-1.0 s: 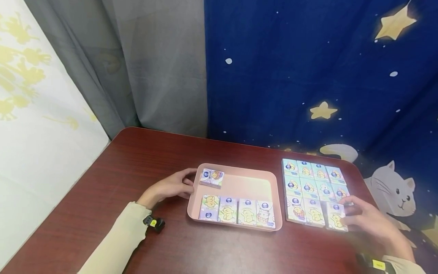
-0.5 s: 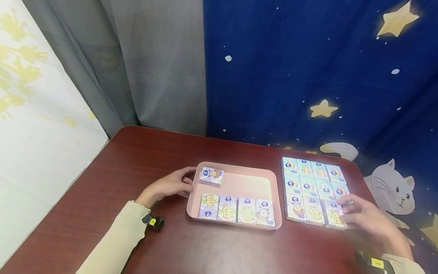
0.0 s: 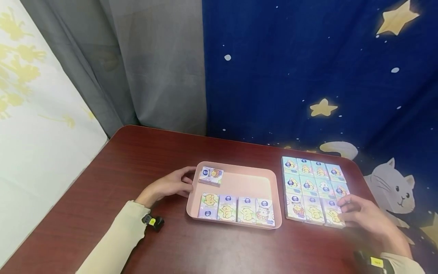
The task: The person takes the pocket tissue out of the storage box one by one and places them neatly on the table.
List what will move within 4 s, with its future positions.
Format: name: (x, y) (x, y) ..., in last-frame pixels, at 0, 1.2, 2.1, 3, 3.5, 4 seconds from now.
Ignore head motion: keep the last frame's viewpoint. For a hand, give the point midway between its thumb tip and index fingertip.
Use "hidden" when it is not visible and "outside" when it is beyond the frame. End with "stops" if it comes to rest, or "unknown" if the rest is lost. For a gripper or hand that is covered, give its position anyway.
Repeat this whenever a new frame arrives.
right hand: (336, 213) (332, 205) (266, 198) (258, 210) (258, 213) (261, 208)

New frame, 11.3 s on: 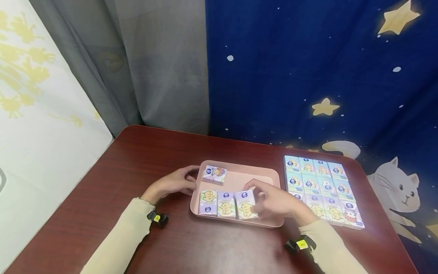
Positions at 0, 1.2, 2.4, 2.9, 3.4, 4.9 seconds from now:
purple tissue pack with yellow chick: (246, 205) (279, 219) (300, 238) (299, 236) (302, 232) hidden
right hand: (244, 204) (276, 215) (298, 234) (302, 234) (304, 232) (232, 195)

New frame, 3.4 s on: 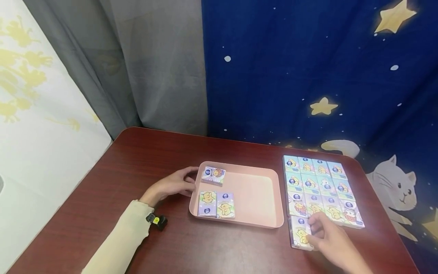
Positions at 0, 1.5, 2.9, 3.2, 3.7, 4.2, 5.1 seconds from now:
purple tissue pack with yellow chick: (226, 205) (226, 205) (221, 205) (225, 204) (239, 204) (257, 209) (312, 228)
right hand: (304, 232) (232, 195) (220, 204) (223, 201) (237, 200) (256, 205) (311, 221)

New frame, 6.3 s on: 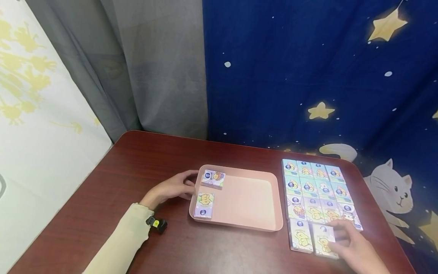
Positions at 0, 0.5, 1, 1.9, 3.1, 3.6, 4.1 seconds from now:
purple tissue pack with orange cartoon: (214, 178) (214, 178) (214, 178) (214, 178) (216, 182) (228, 188) (237, 193)
right hand: (325, 236) (323, 235) (318, 225) (247, 187) (215, 182) (221, 185) (233, 190)

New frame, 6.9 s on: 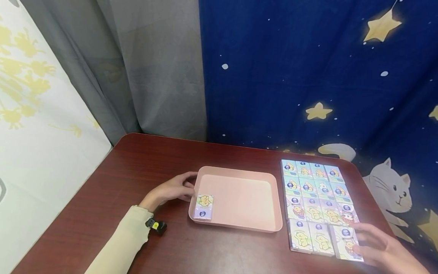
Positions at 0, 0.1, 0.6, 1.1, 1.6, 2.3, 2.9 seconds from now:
right hand: (344, 235) (345, 236) (343, 240) (342, 243) (316, 214) (261, 196) (221, 187)

